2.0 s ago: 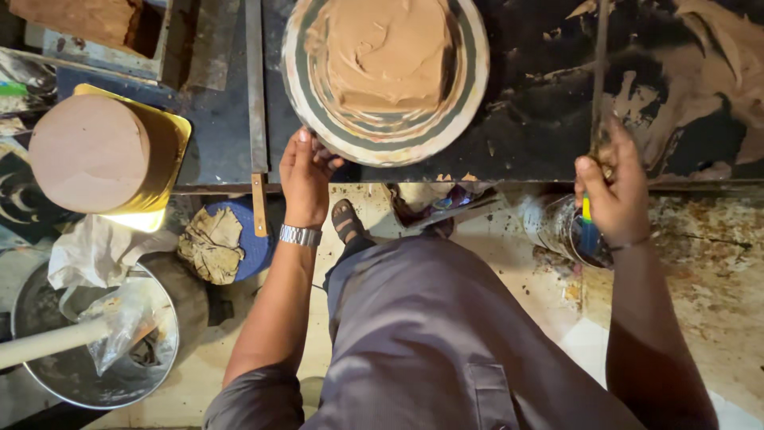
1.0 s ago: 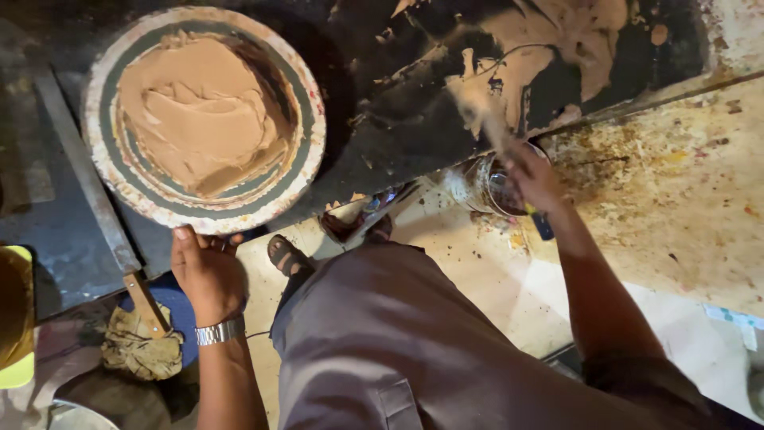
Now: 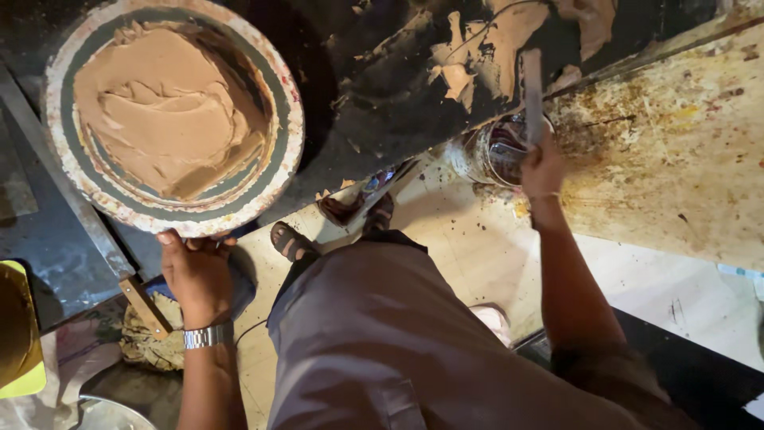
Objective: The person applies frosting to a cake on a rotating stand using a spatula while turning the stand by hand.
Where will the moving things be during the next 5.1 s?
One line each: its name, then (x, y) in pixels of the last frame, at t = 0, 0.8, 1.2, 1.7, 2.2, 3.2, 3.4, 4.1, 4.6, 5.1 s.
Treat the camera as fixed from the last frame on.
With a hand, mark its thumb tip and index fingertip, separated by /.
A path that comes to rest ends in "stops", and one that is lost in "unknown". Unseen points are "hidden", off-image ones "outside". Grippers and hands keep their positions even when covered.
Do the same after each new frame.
round rotating cake stand: (174, 116) (164, 112) (171, 120) (174, 132) (193, 130) (167, 111) (171, 106) (142, 123) (166, 107) (153, 117)
square chocolate-frosted cake: (167, 110) (154, 106) (171, 115) (179, 111) (194, 105) (168, 89) (175, 85) (134, 99) (164, 88) (157, 100)
metal icing spatula: (534, 129) (473, 198) (485, 189) (316, 109) (171, 83) (63, 82) (32, 67) (184, 99) (107, 93) (152, 87)
left hand: (159, 235)/(188, 236) (127, 230)/(153, 198) (128, 237)/(157, 197) (152, 220)/(187, 197) (216, 201)/(232, 193) (228, 187)/(239, 173) (237, 185)/(248, 171) (176, 188)/(199, 176) (202, 186)/(225, 164) (180, 195)/(206, 166)
right hand: (532, 141)/(541, 118) (481, 219)/(478, 198) (491, 199)/(490, 173) (364, 111)/(332, 93) (215, 47)/(160, 69) (39, 58)/(44, 53) (6, 36)/(11, 32) (175, 60)/(168, 65) (82, 46)/(84, 64) (132, 47)/(143, 53)

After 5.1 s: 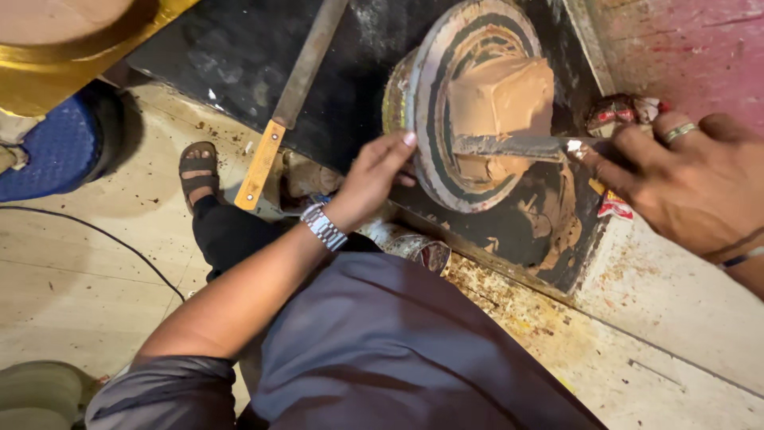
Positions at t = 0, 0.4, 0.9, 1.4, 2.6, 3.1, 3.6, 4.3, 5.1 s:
metal icing spatula: (559, 148) (555, 184) (557, 129) (561, 143) (550, 125) (552, 136) (546, 122) (552, 173) (545, 127)
left hand: (409, 140)/(423, 140) (400, 118)/(419, 118) (405, 154)/(422, 155) (398, 140)/(418, 141) (381, 108)/(406, 114) (370, 69)/(403, 69) (396, 157)/(418, 168) (365, 91)/(400, 94) (380, 141)/(401, 142)
right hand: (628, 172)/(590, 148) (625, 210)/(580, 177) (640, 155)/(590, 130) (625, 170)/(593, 142) (613, 151)/(582, 127) (630, 158)/(589, 130) (612, 172)/(579, 122) (618, 203)/(580, 170) (614, 160)/(576, 121)

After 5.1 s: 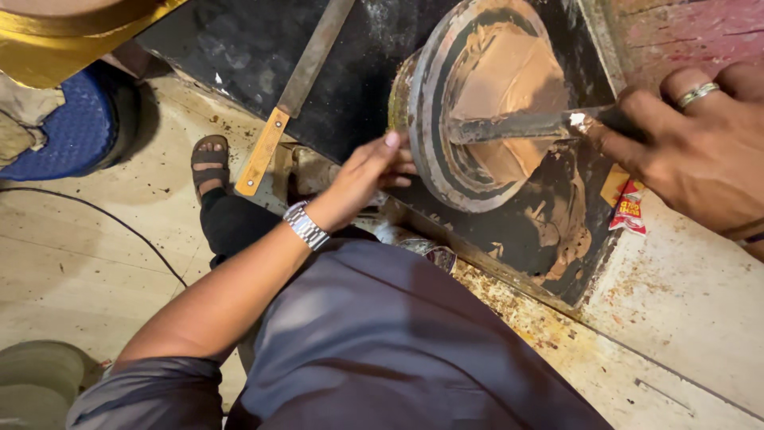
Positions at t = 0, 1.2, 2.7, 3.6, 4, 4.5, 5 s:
round rotating cake stand: (480, 103) (470, 102) (457, 59) (467, 61) (467, 66) (463, 60) (453, 57)
square chocolate-frosted cake: (509, 102) (501, 102) (465, 52) (472, 55) (475, 60) (463, 50) (454, 46)
metal icing spatula: (563, 124) (546, 149) (483, 231) (485, 189) (459, 222) (441, 240) (448, 223)
left hand: (390, 138)/(412, 140) (373, 124)/(397, 130) (360, 82)/(362, 90) (376, 89)/(378, 98) (379, 103)/(381, 107) (374, 110)/(373, 117) (370, 117)/(367, 122)
right hand: (638, 161)/(597, 119) (622, 180)/(583, 147) (466, 252)/(484, 227) (479, 204)/(500, 173) (454, 241)/(472, 209) (429, 253)/(445, 246) (441, 239)/(437, 236)

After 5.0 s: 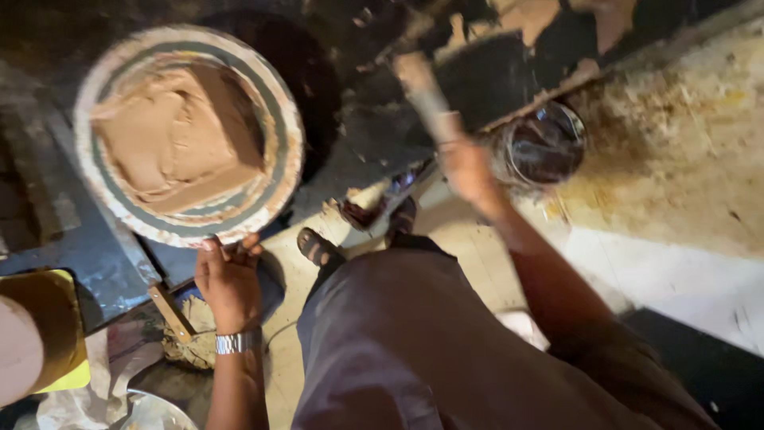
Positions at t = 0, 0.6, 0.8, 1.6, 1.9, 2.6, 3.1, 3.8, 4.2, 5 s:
round rotating cake stand: (190, 136) (189, 133) (183, 138) (204, 129) (197, 133) (206, 131) (189, 132) (193, 119) stops
square chocolate-frosted cake: (177, 136) (177, 132) (176, 138) (195, 119) (186, 121) (194, 122) (177, 123) (188, 107) (188, 117) (190, 118)
metal icing spatula: (444, 129) (499, 128) (484, 155) (367, 139) (348, 134) (403, 172) (458, 127) (381, 146) (341, 215) (355, 134)
left hand: (207, 242)/(221, 236) (219, 240)/(232, 238) (212, 246)/(226, 241) (175, 235)/(194, 231) (180, 236)/(197, 228) (169, 232)/(186, 227) (192, 243)/(216, 241) (181, 228)/(214, 219) (175, 235)/(213, 217) (171, 234)/(200, 234)
right hand: (455, 148)/(452, 148) (504, 144)/(499, 134) (484, 165)/(481, 166) (385, 162)/(368, 119) (365, 156)/(347, 113) (440, 202)/(422, 168) (456, 159)/(458, 135) (405, 168)/(391, 128) (377, 227)/(351, 196) (376, 159)/(358, 117)

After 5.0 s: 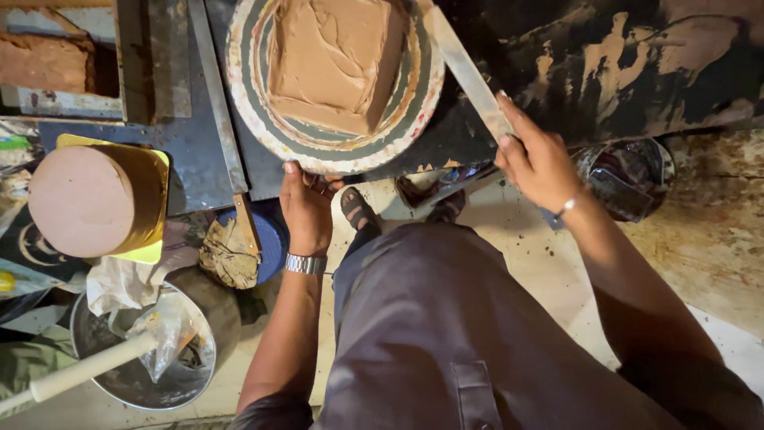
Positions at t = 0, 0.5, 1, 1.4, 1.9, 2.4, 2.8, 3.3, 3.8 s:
round rotating cake stand: (335, 67) (336, 73) (327, 61) (327, 50) (330, 53) (316, 77) (314, 75) (310, 84) (313, 87)
square chocolate-frosted cake: (335, 60) (335, 66) (326, 56) (325, 43) (333, 47) (323, 62) (319, 48) (310, 55) (313, 58)
metal icing spatula: (492, 113) (468, 156) (554, 122) (520, 168) (553, 172) outside (265, 4) outside (317, 4)
left hand: (287, 165)/(308, 172) (288, 168)/(311, 167) (286, 165)/(309, 165) (293, 161)/(317, 161) (268, 151)/(297, 146) (312, 166)/(329, 161) (332, 157)/(344, 139) stops
right hand: (505, 144)/(500, 98) (489, 180)/(479, 139) (554, 165)/(563, 134) (529, 171)/(521, 161) (564, 193)/(553, 161) outside outside outside outside

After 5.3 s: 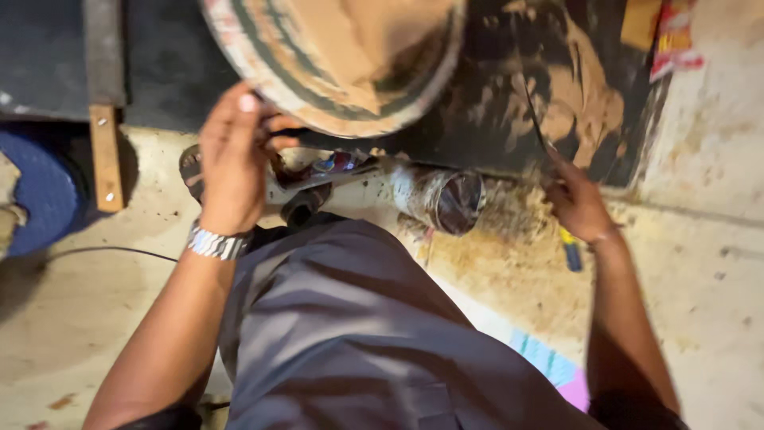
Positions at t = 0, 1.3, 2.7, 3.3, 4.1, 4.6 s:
round rotating cake stand: (334, 30) (329, 10) (304, 13) (313, 14) (309, 27) (332, 37)
square chocolate-frosted cake: (364, 33) outside outside outside (340, 9) (358, 13)
metal icing spatula: (549, 161) (557, 81) outside (448, 1) outside (556, 149)
left hand: (250, 99)/(265, 82) (267, 113)/(283, 90) (273, 106)/(300, 79) (271, 104)/(297, 75) (249, 94)/(275, 57) (214, 87)/(248, 58)
right hand: (550, 184)/(554, 151) (582, 130)/(562, 101) outside outside outside (589, 157)/(570, 139)

